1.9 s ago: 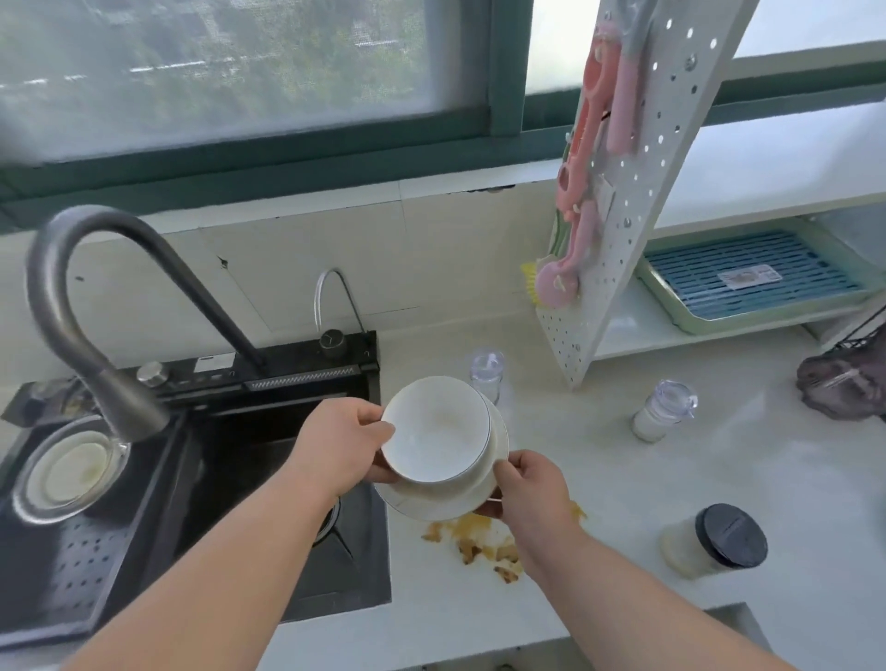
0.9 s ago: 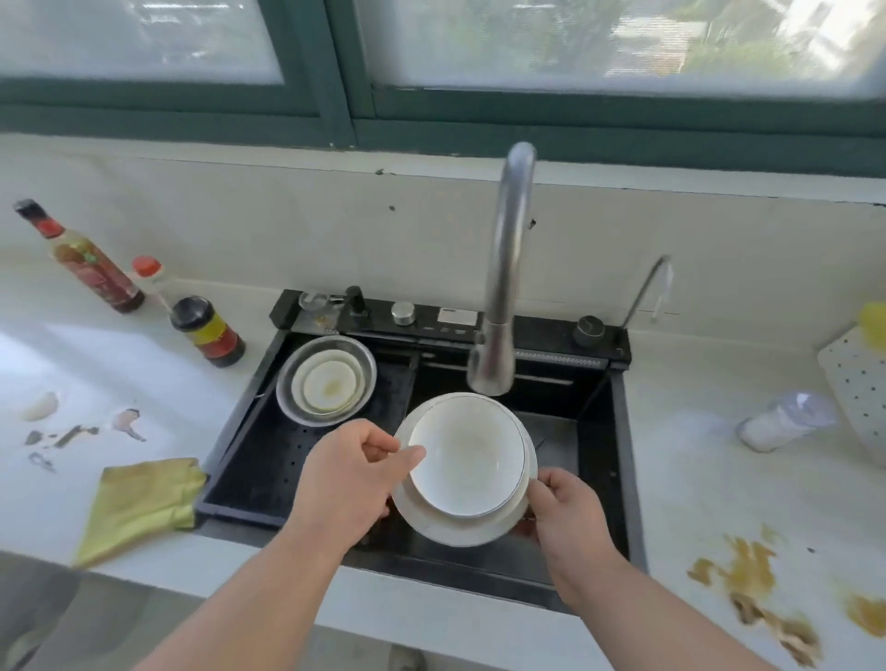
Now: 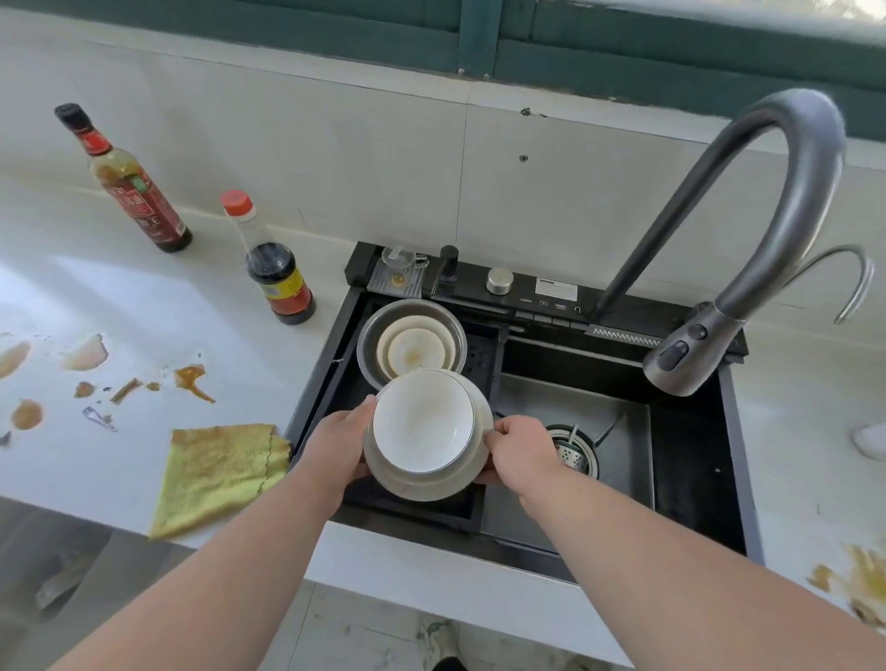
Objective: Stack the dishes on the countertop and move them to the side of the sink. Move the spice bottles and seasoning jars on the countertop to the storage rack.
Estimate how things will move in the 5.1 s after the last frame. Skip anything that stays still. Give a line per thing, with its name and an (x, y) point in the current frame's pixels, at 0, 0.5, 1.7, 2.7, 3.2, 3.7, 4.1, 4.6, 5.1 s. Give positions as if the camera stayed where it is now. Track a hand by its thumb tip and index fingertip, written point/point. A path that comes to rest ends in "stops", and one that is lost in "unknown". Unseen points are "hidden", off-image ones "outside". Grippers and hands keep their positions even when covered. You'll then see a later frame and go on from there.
stack of white bowl and plate: (426, 432) (419, 434) (414, 434) (419, 440) (409, 405) stops
tall black-capped sauce bottle with red label: (131, 184) (131, 184) (131, 184) (131, 184) (131, 184) (138, 191) (154, 194) (275, 274) (532, 487)
red-capped sauce bottle with yellow label: (273, 266) (273, 266) (273, 266) (273, 266) (273, 266) (275, 269) (291, 267) (393, 312) (756, 665)
left hand: (377, 398)/(386, 426) (360, 388)/(379, 423) (410, 444)/(375, 425) (354, 397)/(315, 395) (145, 274)/(150, 290) (129, 177)/(72, 156) (158, 188)/(127, 166) (274, 290)/(261, 246) (578, 585)/(555, 513)
right hand: (491, 437)/(481, 450) (481, 437)/(490, 448) (477, 424)/(485, 437) (459, 385)/(451, 376) (300, 260)/(322, 250) (239, 281)/(269, 248) (259, 280)/(280, 254) (354, 334)/(386, 301) outside/(781, 667)

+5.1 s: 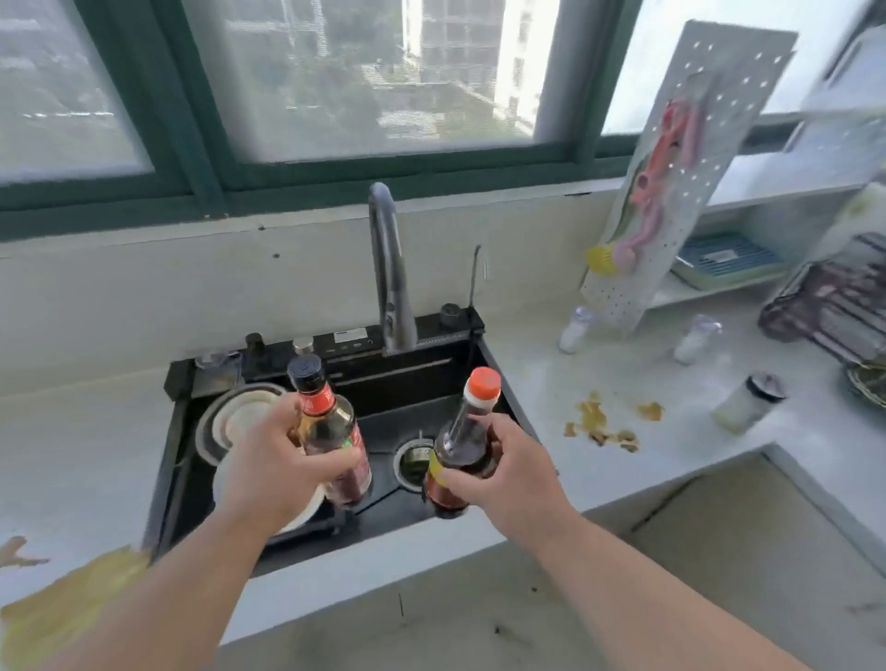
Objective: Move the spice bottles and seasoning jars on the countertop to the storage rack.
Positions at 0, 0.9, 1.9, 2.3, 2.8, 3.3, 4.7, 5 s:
tall black-capped sauce bottle with red label: (331, 433) (675, 230) outside (716, 8) (690, 29) outside stops
red-capped sauce bottle with yellow label: (462, 445) (841, 213) outside outside (794, 16) (800, 2) stops
clear shaker of white seasoning: (574, 329) hidden hidden hidden hidden hidden (554, 348) (587, 342)
left hand: (359, 457)/(331, 426) (730, 224)/(724, 192) outside outside outside outside (618, 325)/(588, 306) (662, 310)/(636, 294)
right hand: (441, 475)/(460, 433) (818, 226)/(862, 192) outside outside (781, 15)/(792, 4) (826, 13)/(832, 15) (710, 336)/(720, 319) (699, 333)/(700, 319)

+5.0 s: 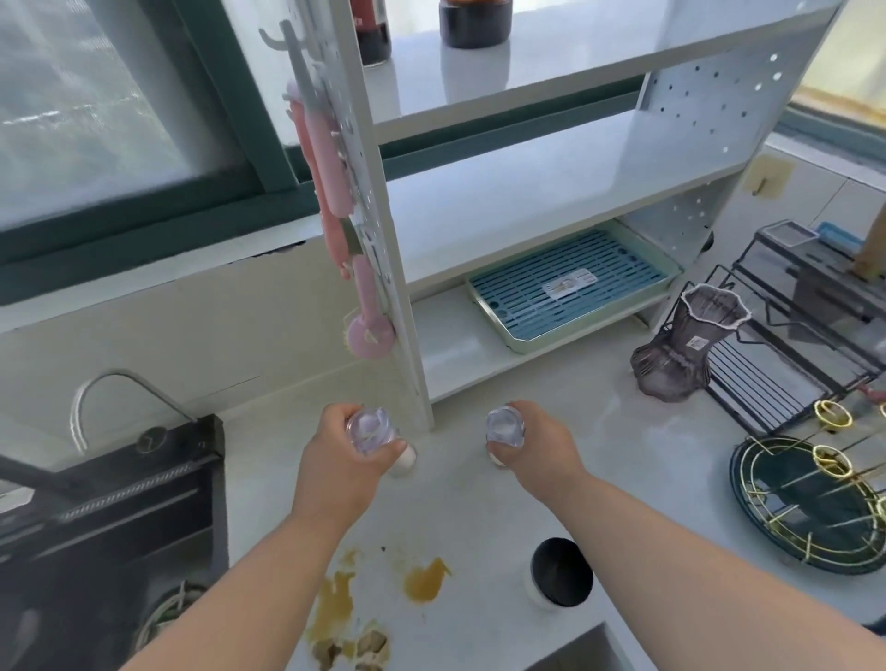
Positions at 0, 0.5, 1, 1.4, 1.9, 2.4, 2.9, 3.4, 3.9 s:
clear shaker of white seasoning: (378, 440) (368, 335) outside (374, 36) stops
clear shaker of white seasoning: (504, 434) (520, 312) outside (475, 7) (470, 14) (472, 22) stops
seasoning jar with black lid: (559, 574) (559, 574) (559, 574) (559, 574) (559, 574) (559, 574) (559, 574) (553, 565) (596, 336)
left hand: (401, 442)/(366, 414) (377, 321)/(326, 266) outside outside outside (415, 253)/(387, 221) (444, 432)/(432, 420) (444, 446)/(440, 436) (410, 354)/(406, 345)
right hand: (493, 445)/(504, 415) (503, 313)/(520, 261) outside outside outside (549, 286)/(563, 249) (522, 592)/(535, 498) (529, 569)/(534, 539) (577, 322)/(584, 298)

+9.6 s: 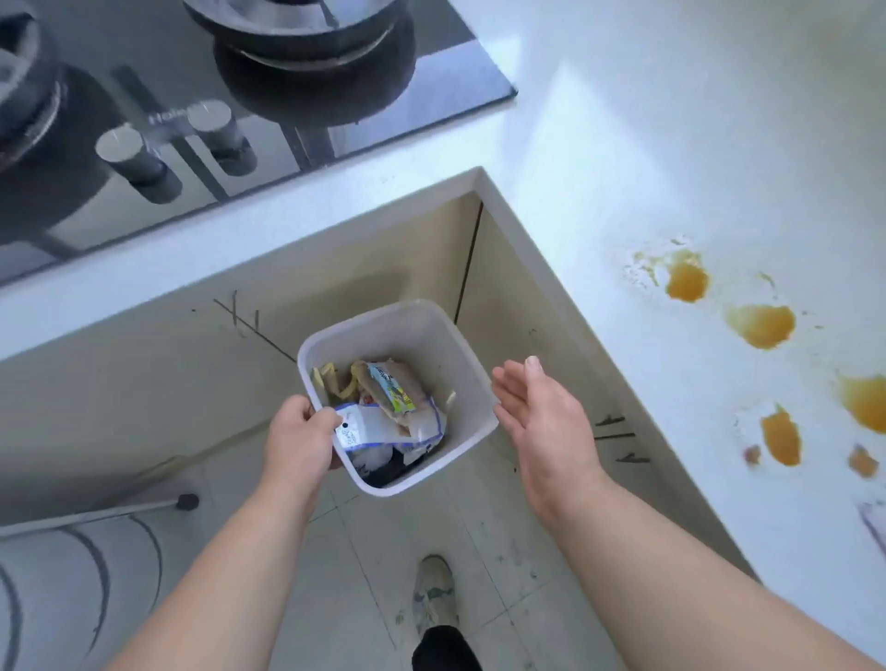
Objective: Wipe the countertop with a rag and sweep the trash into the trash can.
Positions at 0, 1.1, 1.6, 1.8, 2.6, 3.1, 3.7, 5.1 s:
small white trash can: (397, 396) (583, 612) (637, 666) outside outside (655, 651) (659, 643) (619, 576)
left hand: (329, 422)/(318, 425) outside outside outside outside outside outside (588, 646)/(578, 636)
right hand: (531, 364)/(507, 365) outside outside outside outside outside outside outside

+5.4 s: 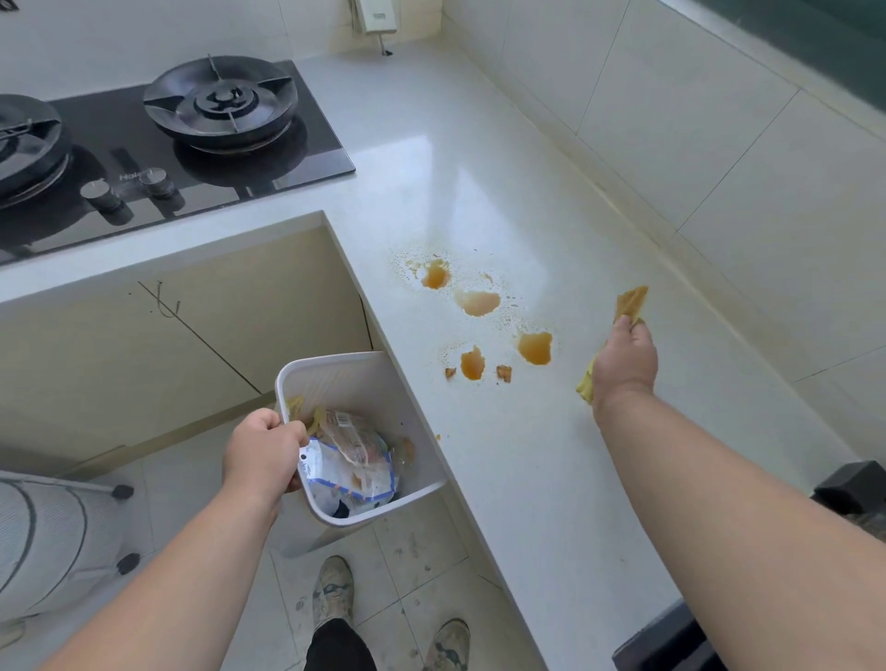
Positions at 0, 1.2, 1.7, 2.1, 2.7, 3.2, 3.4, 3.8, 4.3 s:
yellow rag: (615, 339) (350, 422) (431, 398) (489, 417) (398, 381) (455, 332) (539, 292) (536, 286) (415, 313)
small white trash can: (357, 440) (330, 446) (341, 450) (352, 450) (303, 403) (300, 359) (306, 348) (321, 348) (317, 348)
left hand: (295, 443)/(287, 433) (286, 451)/(272, 444) (280, 456)/(265, 446) (294, 454)/(279, 445) (250, 408)/(231, 397) (248, 359)/(229, 348) (252, 352)/(233, 340) (264, 351)/(254, 338) (263, 354)/(248, 344)
right hand: (622, 320)/(599, 335) (358, 405)/(345, 427) (464, 371)/(437, 365) (463, 408)/(452, 420) (432, 352)/(407, 351) (491, 310)/(469, 306) (560, 274)/(534, 279) (513, 270)/(526, 272) (387, 308)/(392, 297)

